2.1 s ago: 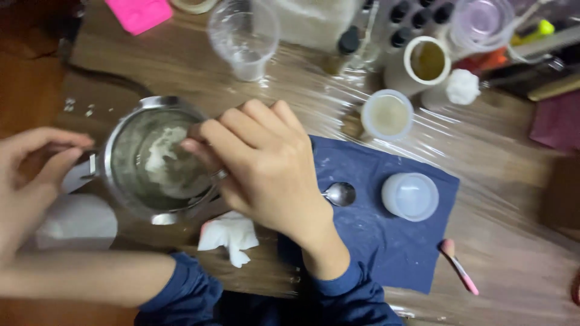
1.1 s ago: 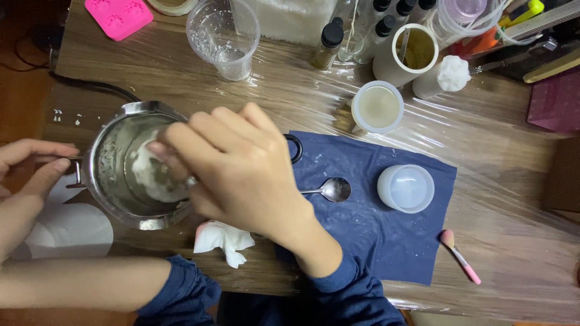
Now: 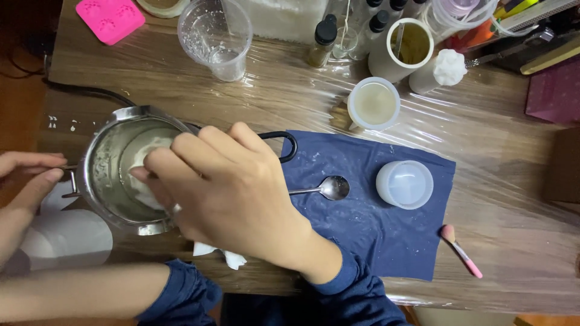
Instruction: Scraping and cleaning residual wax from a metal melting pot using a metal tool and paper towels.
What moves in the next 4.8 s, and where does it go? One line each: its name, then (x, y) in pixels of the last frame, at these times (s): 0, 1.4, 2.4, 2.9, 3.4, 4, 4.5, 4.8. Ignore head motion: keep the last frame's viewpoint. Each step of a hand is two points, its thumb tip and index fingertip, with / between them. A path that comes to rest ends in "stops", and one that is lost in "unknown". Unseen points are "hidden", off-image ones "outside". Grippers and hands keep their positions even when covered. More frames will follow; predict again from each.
thin metal stirring tool: hidden hidden hidden (183, 182) (163, 163) (157, 167) (150, 170) (151, 159)
left hand: (57, 171)/(59, 162) (57, 168)/(66, 163) (45, 168)/(67, 172) (45, 168)/(66, 172) (49, 170)/(65, 173) (54, 174)/(67, 174) (56, 166)/(53, 139) (54, 166)/(55, 140)
right hand: (143, 166)/(177, 176) (124, 211)/(118, 205) (143, 186)/(137, 186) (162, 181)/(183, 186) (165, 165)/(169, 164) (136, 194)/(150, 192) (142, 167)/(159, 172) (147, 154)/(163, 162)

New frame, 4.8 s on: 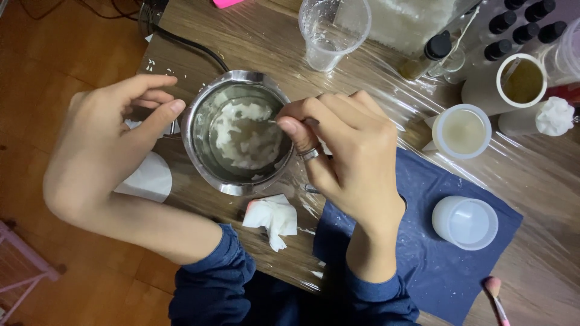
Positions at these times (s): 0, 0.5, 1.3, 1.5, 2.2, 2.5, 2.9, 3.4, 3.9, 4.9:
thin metal stirring tool: (285, 122) (289, 114) (287, 120) (286, 127) (280, 126) (283, 122) (298, 126) (297, 122) (279, 135) (293, 122)
left hand: (174, 104)/(177, 81) (161, 67)/(158, 61) (200, 100)/(188, 62) (192, 101)/(179, 63) (175, 104)/(170, 80) (174, 104)/(170, 81) (175, 103)/(172, 81) (169, 108)/(174, 93) (169, 110)/(183, 100) (169, 105)/(183, 100)
right hand: (287, 116)/(289, 129) (295, 113)/(296, 121) (289, 130)/(290, 139) (289, 134)/(291, 146) (288, 127)/(287, 139) (293, 121)/(294, 135) (303, 126)/(299, 136) (295, 117)/(299, 127) (277, 132)/(283, 148) (290, 121)/(290, 126)

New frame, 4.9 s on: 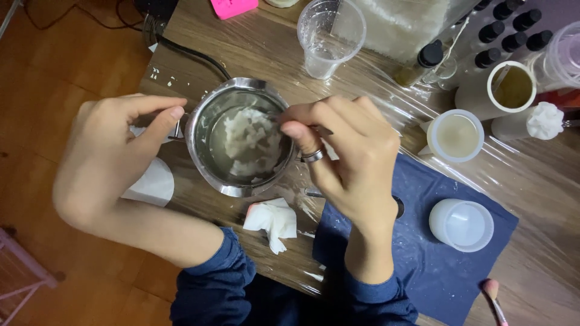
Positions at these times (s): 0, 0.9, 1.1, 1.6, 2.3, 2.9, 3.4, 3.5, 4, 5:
thin metal stirring tool: (290, 125) hidden hidden hidden hidden (291, 158) hidden hidden hidden hidden
right hand: (287, 123)/(288, 128) (269, 166)/(281, 180) (235, 172)/(237, 173) (276, 146)/(283, 148) (253, 159)/(235, 169) (284, 151)/(289, 162) (276, 136)/(273, 137) (281, 128)/(287, 137) (265, 143)/(253, 146) (263, 138)/(269, 138)

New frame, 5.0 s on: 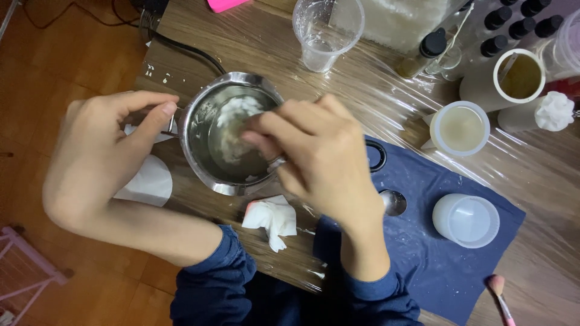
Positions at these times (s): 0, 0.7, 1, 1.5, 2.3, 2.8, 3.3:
thin metal stirring tool: hidden hidden (266, 116) (294, 120) (296, 118) (294, 134) (297, 131)
right hand: (254, 135)/(262, 135) (253, 129)/(257, 127) (270, 117)/(271, 120) (298, 113)/(294, 127) (291, 115)/(298, 125) (297, 121)/(305, 140) (297, 125)/(300, 138)

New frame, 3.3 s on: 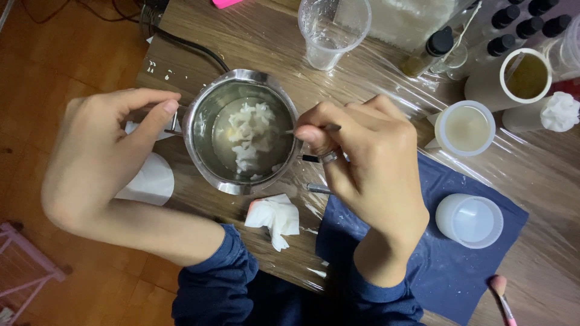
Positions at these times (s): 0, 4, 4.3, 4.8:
left hand: (167, 103)/(178, 101) (230, 266)/(233, 251) (226, 142)/(253, 124) (229, 141)/(237, 123)
right hand: (304, 124)/(306, 138) (260, 122)/(275, 120) (295, 117)/(308, 129) (250, 145)/(246, 143)

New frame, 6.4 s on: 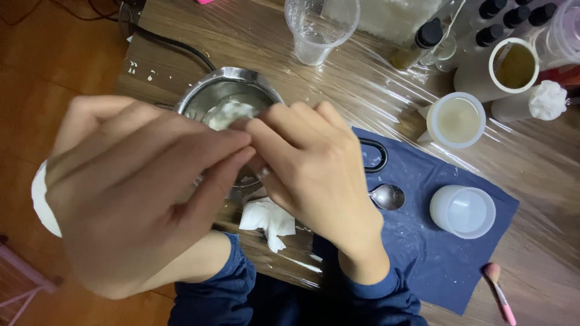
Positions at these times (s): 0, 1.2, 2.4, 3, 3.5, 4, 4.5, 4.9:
left hand: (246, 131)/(237, 144) (226, 129)/(235, 137) (219, 145)/(229, 149) (173, 146)/(184, 146) (193, 137)/(205, 136) (222, 125)/(233, 123) (193, 126)/(207, 121) (212, 148)/(211, 123)
right hand: (258, 133)/(260, 144) (240, 155)/(256, 163) (261, 143)/(250, 143) (278, 135)/(257, 125) (263, 160)/(240, 159) (305, 159)/(289, 159) (308, 151)/(285, 138) (261, 151)/(245, 146)

